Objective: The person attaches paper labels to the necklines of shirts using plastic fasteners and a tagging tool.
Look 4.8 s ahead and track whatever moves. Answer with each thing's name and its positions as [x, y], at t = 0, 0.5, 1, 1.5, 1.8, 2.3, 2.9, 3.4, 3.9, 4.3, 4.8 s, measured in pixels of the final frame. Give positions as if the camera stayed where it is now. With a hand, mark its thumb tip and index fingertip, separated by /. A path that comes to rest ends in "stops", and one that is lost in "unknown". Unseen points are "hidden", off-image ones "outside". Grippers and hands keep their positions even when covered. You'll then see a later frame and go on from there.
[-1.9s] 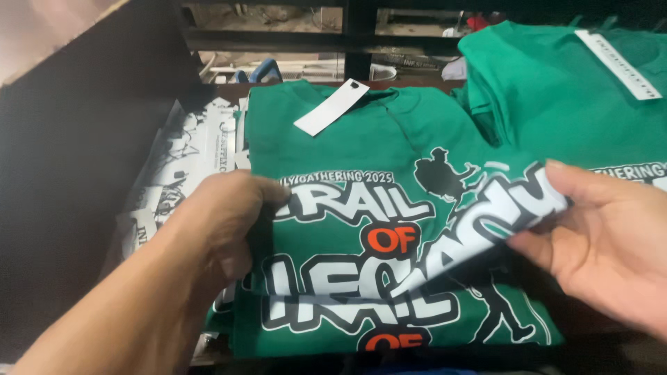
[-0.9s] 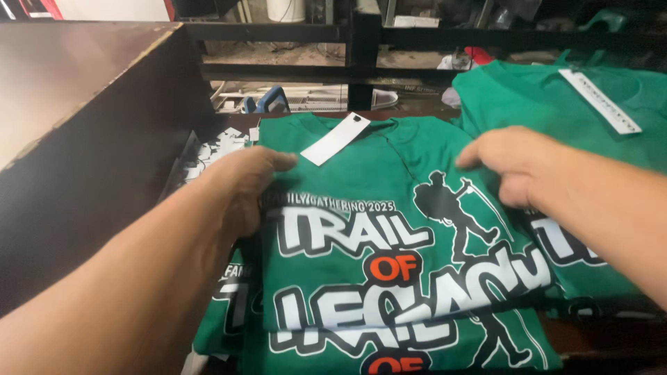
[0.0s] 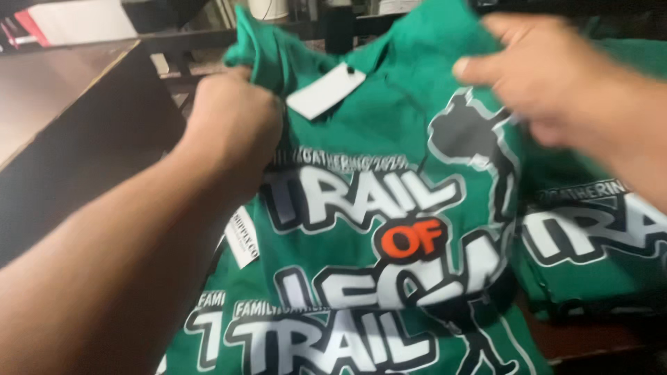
green printed T-shirt: [375, 177] outside [393, 125] stops
white paper tag with black string: hidden hidden hidden hidden hidden hidden hidden [162, 149] [171, 173] [173, 175] [189, 156]
white paper tag with black string: [242, 235] [242, 235] [242, 235] [242, 235] [242, 235] [242, 237] [226, 250] stops
left hand: [244, 133]/[257, 123] [458, 118]/[474, 92] [425, 158]/[407, 123] [204, 189]/[193, 189] [240, 205]/[243, 178] [220, 219]/[229, 198] [194, 197]/[176, 192] [155, 154]/[160, 162] [160, 176]/[171, 178] [162, 172]/[153, 180] [180, 148]/[185, 149]
right hand: [459, 65]/[474, 18] outside outside [326, 205]/[317, 184] [290, 221]/[294, 189] [282, 209]/[291, 210] [274, 222]/[271, 209] [224, 180]/[215, 161] [192, 161]/[193, 164] [193, 167]/[192, 147] [212, 149]/[210, 130]

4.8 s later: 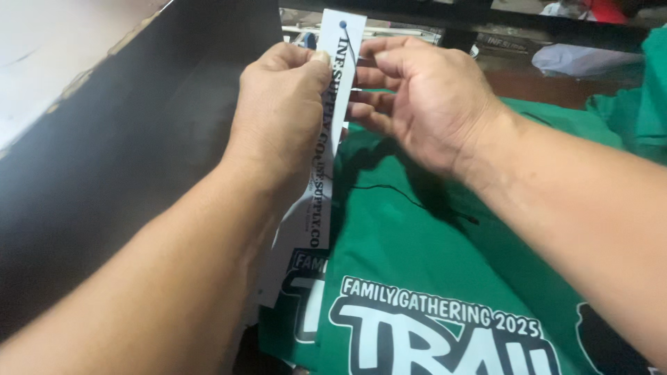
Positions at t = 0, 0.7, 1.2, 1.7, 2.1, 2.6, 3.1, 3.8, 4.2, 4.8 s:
white paper tag with black string: [337, 78] [443, 59] [444, 77] [420, 65] [403, 76] [416, 113] [404, 125] [388, 141] [374, 158] [367, 158]
left hand: [330, 65]/[336, 68] [448, 34]/[473, 39] [449, 63]/[461, 71] [423, 51]/[434, 57] [406, 59]/[420, 61] [409, 109]/[419, 105] [502, 140]/[485, 144] [517, 145]/[500, 145] [469, 138]/[471, 146] [470, 122]/[460, 128]
right hand: [362, 77]/[364, 50] [446, 75]/outside [478, 94]/[488, 50] [470, 100]/[456, 80] [463, 105]/[467, 112] [461, 113]/[466, 119] [489, 133]/[508, 126] [509, 125]/[516, 106] [514, 129]/[520, 111] [492, 104]/[494, 108]

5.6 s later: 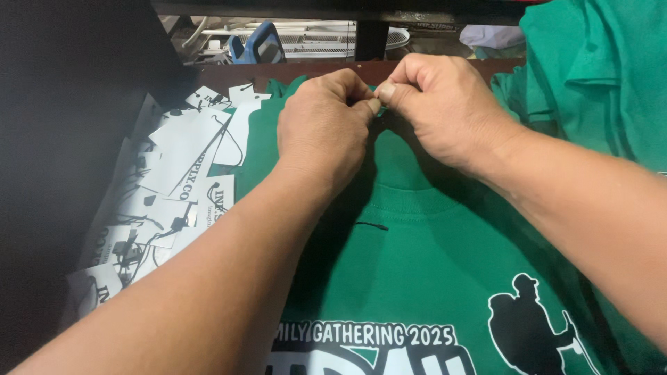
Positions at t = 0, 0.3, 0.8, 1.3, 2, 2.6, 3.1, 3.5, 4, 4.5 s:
left hand: [375, 104]/[369, 110] [383, 101]/[378, 103] [359, 100]/[360, 107] [361, 105]/[357, 112] [370, 110]/[363, 121] [361, 96]/[361, 105] [360, 99]/[360, 107] [361, 102]/[361, 109] [366, 104]/[365, 112] [375, 101]/[365, 109]
right hand: [382, 89]/[386, 100] [384, 91]/[383, 104] [406, 100]/[400, 99] [385, 108]/[387, 117] [395, 106]/[392, 114] [394, 102]/[387, 102] [393, 103]/[386, 103] [394, 104]/[385, 103] [392, 106]/[383, 105] [392, 109]/[383, 109]

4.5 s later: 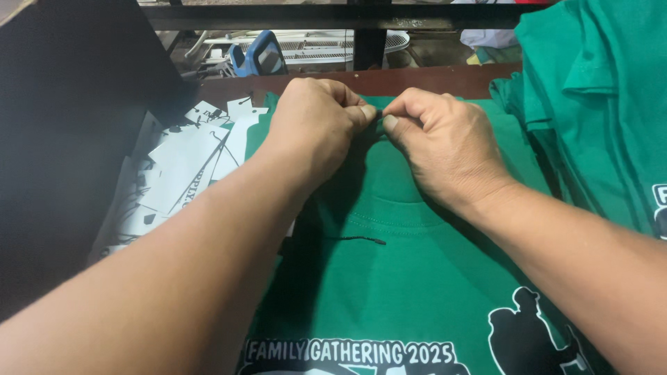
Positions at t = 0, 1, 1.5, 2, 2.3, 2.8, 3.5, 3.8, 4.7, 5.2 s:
white paper tag with black string: hidden hidden hidden hidden hidden hidden hidden hidden [319, 167] [354, 138]
left hand: [372, 113]/[363, 122] [369, 119]/[358, 125] [369, 119]/[364, 126] [364, 113]/[362, 123] [359, 115]/[360, 125] [368, 105]/[365, 121] [370, 103]/[362, 126] [370, 104]/[374, 117] [336, 93]/[339, 92] [339, 109]/[326, 100]
right hand: [389, 121]/[381, 121] [389, 120]/[383, 125] [391, 112]/[389, 122] [387, 111]/[388, 122] [391, 120]/[395, 121] [388, 119]/[389, 125] [389, 101]/[394, 112] [386, 109]/[393, 118] [509, 76]/[506, 77] [575, 59]/[563, 47]

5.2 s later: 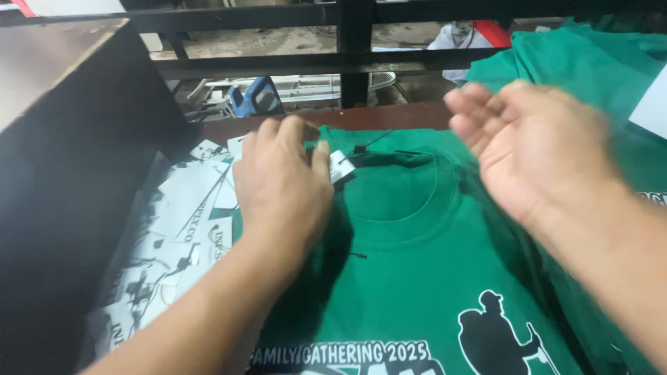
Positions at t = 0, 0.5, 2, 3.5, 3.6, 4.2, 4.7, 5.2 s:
green printed T-shirt: [380, 312] [380, 312] [380, 318] [395, 265] [392, 259] [384, 306] [381, 317] [379, 301]
white paper tag with black string: [336, 169] [360, 217] stops
left hand: [323, 145]/[312, 138] [352, 297]/[325, 253] [252, 344]/[187, 337] [255, 296]/[240, 284] [250, 283]/[243, 281] [255, 289]/[277, 299] [300, 284]/[299, 290] [271, 294]/[278, 267]
right hand: [506, 101]/[495, 93] [517, 199]/[511, 210] [463, 332]/[459, 327] [498, 342]/[465, 300] [507, 329]/[478, 305] [491, 301]/[481, 299] [504, 280]/[493, 252] [517, 316]/[545, 263]

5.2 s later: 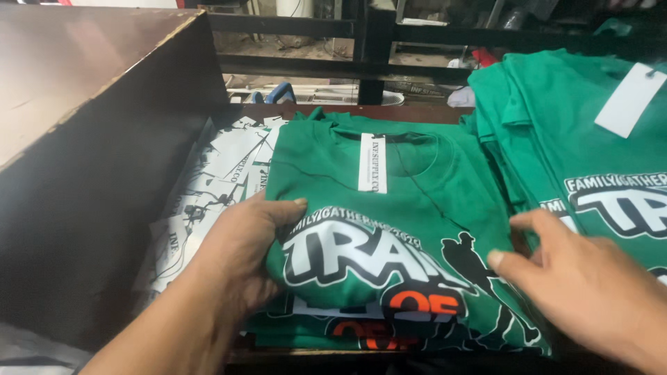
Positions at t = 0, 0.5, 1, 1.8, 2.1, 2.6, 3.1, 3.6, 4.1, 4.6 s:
green printed T-shirt: [386, 231] [390, 234] [386, 271] [396, 235] [379, 231] [496, 129] [604, 223] [586, 206] stops
white paper tag with black string: [372, 164] [372, 164] [372, 164] [382, 184] [385, 175] [529, 36] [643, 115] [645, 110] hidden hidden
left hand: [307, 206]/[312, 192] [306, 222]/[283, 207] [297, 237]/[299, 249] [312, 179]/[311, 157] [301, 179]/[303, 156] [445, 50]/[432, 30] [556, 162]/[524, 148] [393, 220]/[371, 184] [346, 217]/[342, 186] [231, 175]/[222, 155]
right hand: [492, 244]/[518, 212] [486, 248]/[548, 241] [512, 256]/[539, 216] [528, 175]/[559, 115] [510, 205]/[540, 175] outside outside outside [389, 236]/[385, 194] [388, 238]/[385, 194]

